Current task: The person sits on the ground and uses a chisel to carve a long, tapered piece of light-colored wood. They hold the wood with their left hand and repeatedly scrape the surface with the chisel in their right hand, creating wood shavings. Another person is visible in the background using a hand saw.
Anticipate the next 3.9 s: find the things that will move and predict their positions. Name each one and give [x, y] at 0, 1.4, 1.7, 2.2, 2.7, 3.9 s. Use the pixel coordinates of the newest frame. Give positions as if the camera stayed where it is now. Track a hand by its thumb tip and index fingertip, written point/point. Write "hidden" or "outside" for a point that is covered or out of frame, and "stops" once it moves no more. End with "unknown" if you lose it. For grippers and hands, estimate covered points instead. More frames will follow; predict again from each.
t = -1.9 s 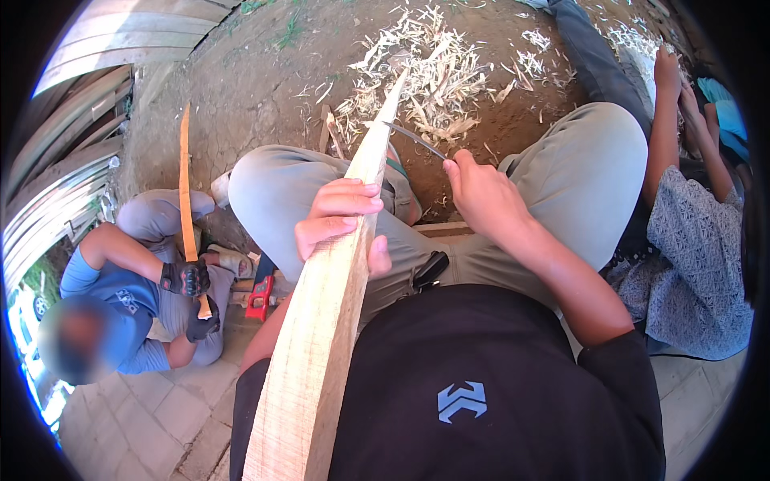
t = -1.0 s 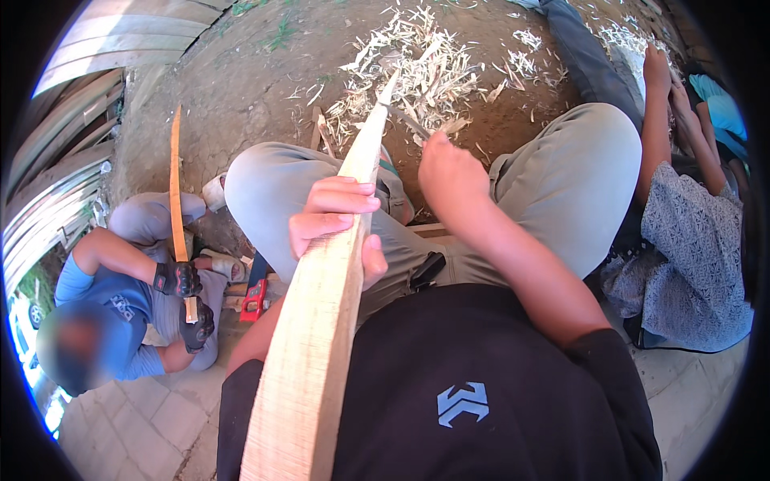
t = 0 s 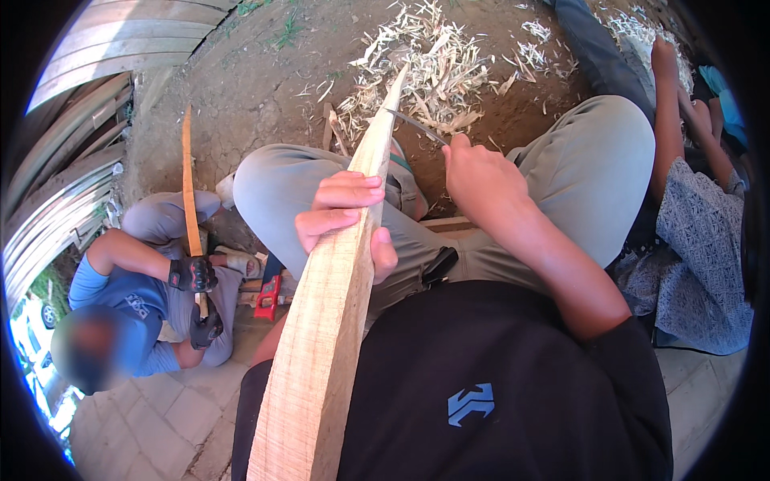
right hand: [449, 149]/[465, 160] [455, 149]/[469, 160] [457, 150]/[474, 162] [466, 145]/[474, 156] [447, 136]/[461, 151] [438, 158]/[447, 156]

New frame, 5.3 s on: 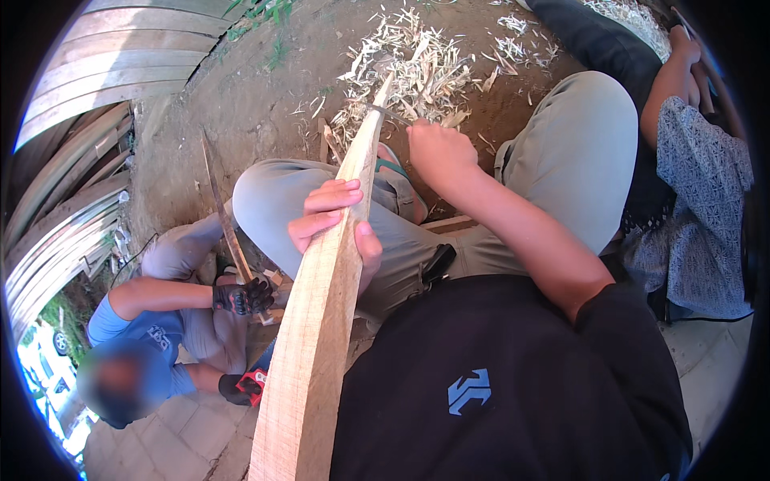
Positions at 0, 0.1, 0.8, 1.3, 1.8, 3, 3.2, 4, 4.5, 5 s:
long tapered light wood piece: [328, 269] [328, 277] [322, 268] [325, 275] [324, 277] [347, 288] [345, 288] [348, 287] [341, 285] [340, 284]
metal carving chisel: [399, 119] [400, 128] [407, 134] [416, 136] [428, 136] [407, 94] [402, 96] [397, 99] [396, 92] [402, 88]
left hand: [366, 220]/[336, 215] [367, 227]/[338, 223] [357, 222]/[321, 217] [359, 225]/[330, 220] [366, 223]/[328, 224] [386, 234]/[346, 230] stops
right hand: [410, 139]/[423, 146] [412, 143]/[422, 149] [423, 147]/[441, 159] [429, 146]/[436, 156] [444, 153]/[446, 156] [434, 85]/[436, 82] [426, 88]/[428, 86] [418, 101]/[420, 98] [416, 92]/[418, 88] [423, 94]/[424, 91]

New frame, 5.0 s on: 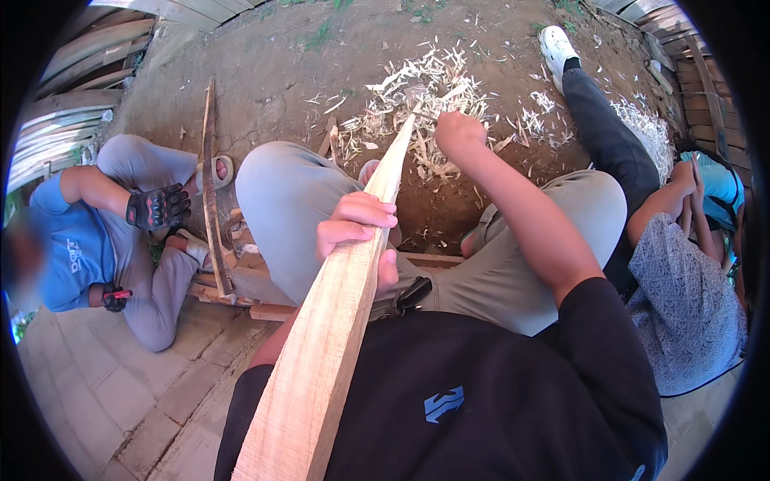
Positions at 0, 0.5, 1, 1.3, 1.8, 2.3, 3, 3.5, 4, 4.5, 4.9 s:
metal carving chisel: [432, 118] [433, 123] [426, 121] [438, 130] [444, 129] [430, 133] [423, 129] [423, 136] [419, 129] stops
right hand: [449, 131]/[449, 129] [451, 127]/[452, 128] [443, 132]/[442, 132] [453, 137]/[453, 136] [466, 138]/[466, 136] [453, 147]/[452, 145] [445, 143]/[444, 143] [446, 159]/[448, 157] [440, 150]/[441, 151] [437, 144]/[438, 143] [446, 143]/[445, 136]

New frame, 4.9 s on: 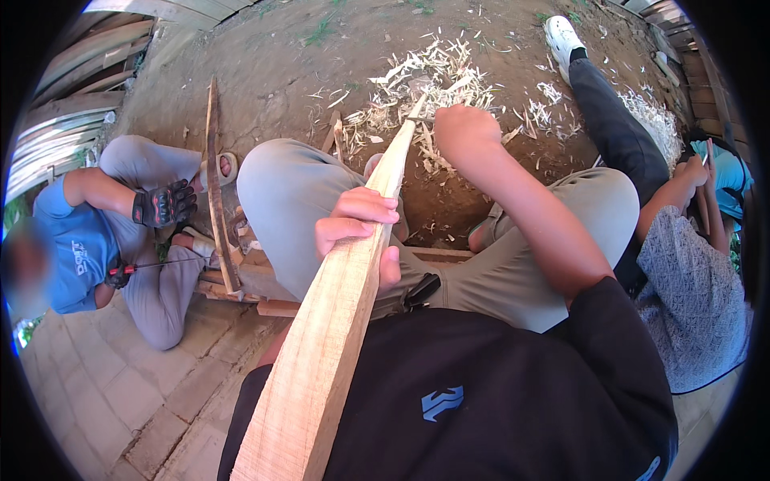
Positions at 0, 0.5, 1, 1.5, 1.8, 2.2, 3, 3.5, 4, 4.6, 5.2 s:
long tapered light wood piece: [345, 283] [344, 281] [351, 282] [356, 288] [356, 289] [351, 285] [353, 284] [365, 288] [366, 285] [361, 284] [356, 278]
metal carving chisel: [428, 120] [442, 103] [449, 111] [445, 117] [461, 104] [455, 82] [429, 101] [456, 103] [457, 140] [444, 142] [445, 140]
left hand: [397, 246]/[366, 228] [396, 246]/[366, 228] [404, 249]/[376, 228] [408, 249]/[381, 231] [406, 248]/[379, 230] [418, 255]/[354, 217] [411, 255]/[354, 216] [419, 240]/[387, 223] [420, 240]/[389, 224] [411, 240]/[382, 221] [409, 243]/[380, 219]
right hand: [453, 136]/[451, 129] [467, 112]/[466, 107] [480, 116]/[478, 106] [471, 119]/[469, 111] [479, 103]/[484, 100] [445, 93]/[466, 104] [406, 111]/[393, 121] [443, 112]/[457, 116] [476, 150]/[485, 161] [464, 162]/[468, 162] [467, 166]/[464, 160]

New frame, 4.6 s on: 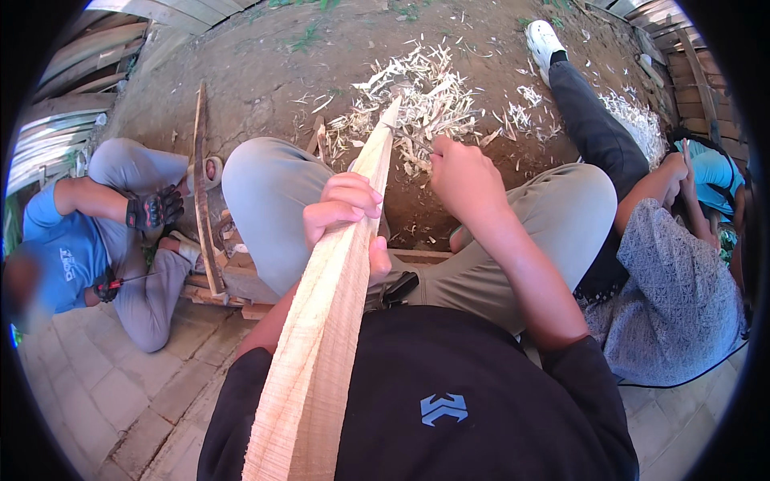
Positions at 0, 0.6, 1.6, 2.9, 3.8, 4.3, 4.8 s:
long tapered light wood piece: [334, 275] [330, 270] [328, 259] [321, 255] [311, 255] stops
metal carving chisel: [420, 143] [421, 141] [436, 141] [410, 134] [407, 133] stops
left hand: [383, 234]/[353, 214] [382, 237]/[351, 212] [378, 228]/[332, 210] [360, 221]/[319, 212] [353, 217]/[310, 209] [350, 215]/[305, 209] [343, 217]/[303, 210]
right hand: [440, 162]/[444, 162] [442, 166]/[440, 160] [450, 152]/[454, 155] [421, 174]/[415, 160] [419, 167]/[417, 159] [418, 158]/[414, 150] [415, 157]/[412, 147]

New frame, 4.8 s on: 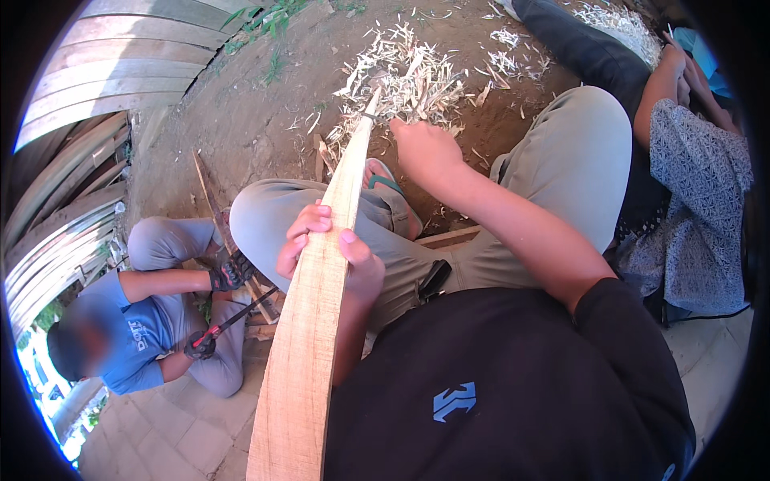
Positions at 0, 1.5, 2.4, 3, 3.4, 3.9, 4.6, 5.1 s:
long tapered light wood piece: [316, 278] [320, 280] [320, 282] [318, 281] [334, 283] stops
metal carving chisel: [387, 121] [386, 107] [381, 107] [417, 105] [399, 115] [394, 121] [386, 116] [381, 123]
left hand: [341, 229]/[298, 236] [351, 221]/[306, 239] [353, 227]/[306, 244] [356, 228]/[303, 241] [377, 233]/[321, 231] [380, 233]/[327, 229] stops
right hand: [409, 141]/[403, 132] [405, 134]/[399, 127] [398, 122]/[395, 119] [433, 115]/[438, 110] [414, 112]/[427, 110] [423, 124]/[423, 121] [415, 131]/[416, 128] [399, 144]/[408, 133]

